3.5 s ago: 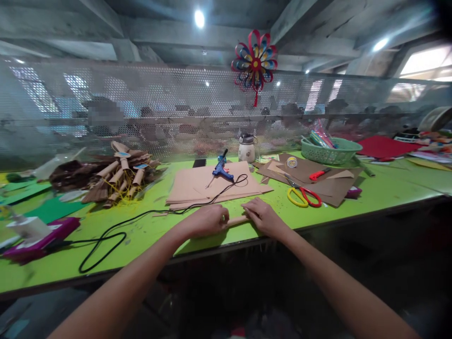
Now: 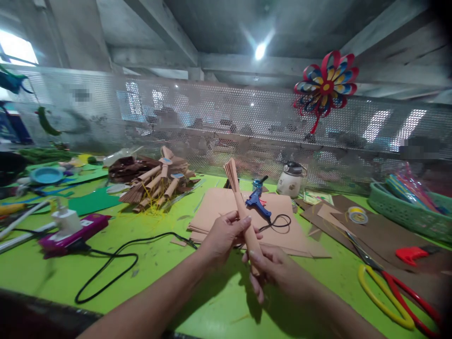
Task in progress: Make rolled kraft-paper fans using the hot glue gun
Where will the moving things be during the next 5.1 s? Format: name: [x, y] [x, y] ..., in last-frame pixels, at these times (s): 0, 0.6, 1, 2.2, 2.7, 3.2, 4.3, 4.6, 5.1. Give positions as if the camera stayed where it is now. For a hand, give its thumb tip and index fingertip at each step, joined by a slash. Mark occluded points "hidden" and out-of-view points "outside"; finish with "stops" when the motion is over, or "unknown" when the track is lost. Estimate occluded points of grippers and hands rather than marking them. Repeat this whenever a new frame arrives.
rolled kraft-paper fan with yellow string: [243, 213] [242, 215] [238, 215] [246, 215] [246, 214] [251, 225] [270, 233] [263, 232] [252, 225]
left hand: [253, 218]/[250, 221] [249, 215]/[251, 221] [242, 212]/[247, 217] [254, 218]/[259, 218] [251, 217]/[256, 220] [257, 223]/[259, 231] [276, 244]/[269, 254] [267, 240]/[265, 249] [257, 227]/[260, 237]
right hand: [251, 253]/[247, 265] [251, 254]/[247, 263] [265, 231]/[257, 245] [248, 257]/[247, 279] [242, 260]/[248, 272] [273, 223]/[266, 236] [309, 190]/[299, 192] [300, 184]/[295, 185] [297, 175]/[298, 182]

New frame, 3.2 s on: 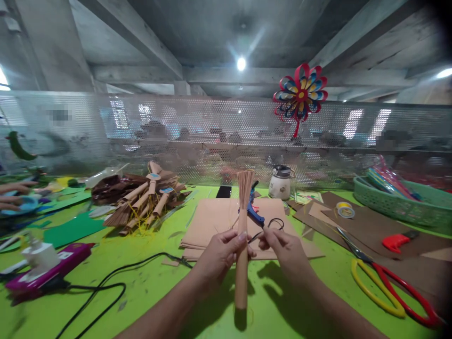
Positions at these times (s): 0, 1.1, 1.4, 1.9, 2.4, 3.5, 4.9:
rolled kraft-paper fan with yellow string: [242, 235] [261, 242] [255, 241] [244, 235] [240, 231] [224, 218] [259, 220]
left hand: [248, 233]/[251, 240] [267, 253]/[263, 264] [259, 249]/[258, 259] [249, 237]/[252, 246] [243, 232]/[248, 238] [227, 217]/[233, 220] [224, 217]/[220, 219]
right hand: [264, 231]/[259, 244] [292, 194]/[284, 197] [284, 189]/[280, 190] [283, 180]/[284, 187] [307, 183]/[309, 186] [271, 291]/[259, 269] [258, 221]/[251, 234]

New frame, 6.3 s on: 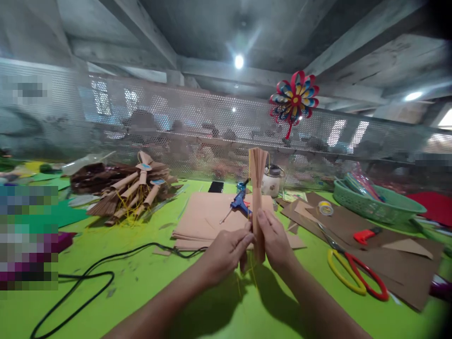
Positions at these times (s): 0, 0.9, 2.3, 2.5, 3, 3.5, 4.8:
rolled kraft-paper fan with yellow string: [258, 205] [249, 214] [289, 190] [282, 191] [275, 206] [251, 220] [235, 213]
left hand: [255, 236]/[256, 253] [144, 152]/[154, 156] [264, 267]/[267, 283] [265, 269]/[264, 288] [275, 330]/[267, 328] [257, 204]/[264, 203] [237, 198]/[242, 209]
right hand: [258, 211]/[253, 223] [263, 225]/[269, 241] [282, 195]/[284, 199] [276, 193]/[277, 198] [269, 212]/[266, 217] [243, 229]/[241, 237] [241, 252]/[239, 262]

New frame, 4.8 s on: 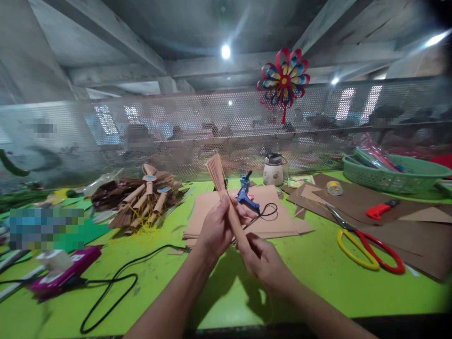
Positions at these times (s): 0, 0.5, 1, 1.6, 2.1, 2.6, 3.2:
rolled kraft-paper fan with yellow string: [230, 209] [219, 210] [216, 213] [224, 217] [195, 265] [218, 244] [235, 258]
left hand: [230, 195]/[236, 204] [218, 193]/[222, 200] [213, 193]/[216, 202] [225, 198]/[227, 205] [199, 241]/[204, 246] [203, 279]/[204, 261] [249, 266]/[249, 271]
right hand: [239, 244]/[240, 253] [243, 240]/[249, 264] [241, 289]/[235, 300] outside outside [243, 298]/[250, 296] [289, 297]/[294, 293]

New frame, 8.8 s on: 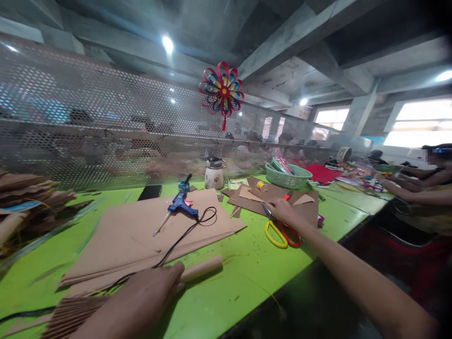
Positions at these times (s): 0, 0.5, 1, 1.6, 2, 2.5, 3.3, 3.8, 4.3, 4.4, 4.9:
rolled kraft-paper fan with yellow string: [155, 287] [153, 286] [154, 286] [152, 289] [152, 287] [152, 288] [150, 290] [150, 294] [148, 296] [150, 296] [152, 297]
brown kraft paper sheet: [292, 199] [286, 193] [280, 187] [279, 193] [262, 183] [266, 202] [276, 200] [269, 172] [265, 199] [272, 204] [272, 204]

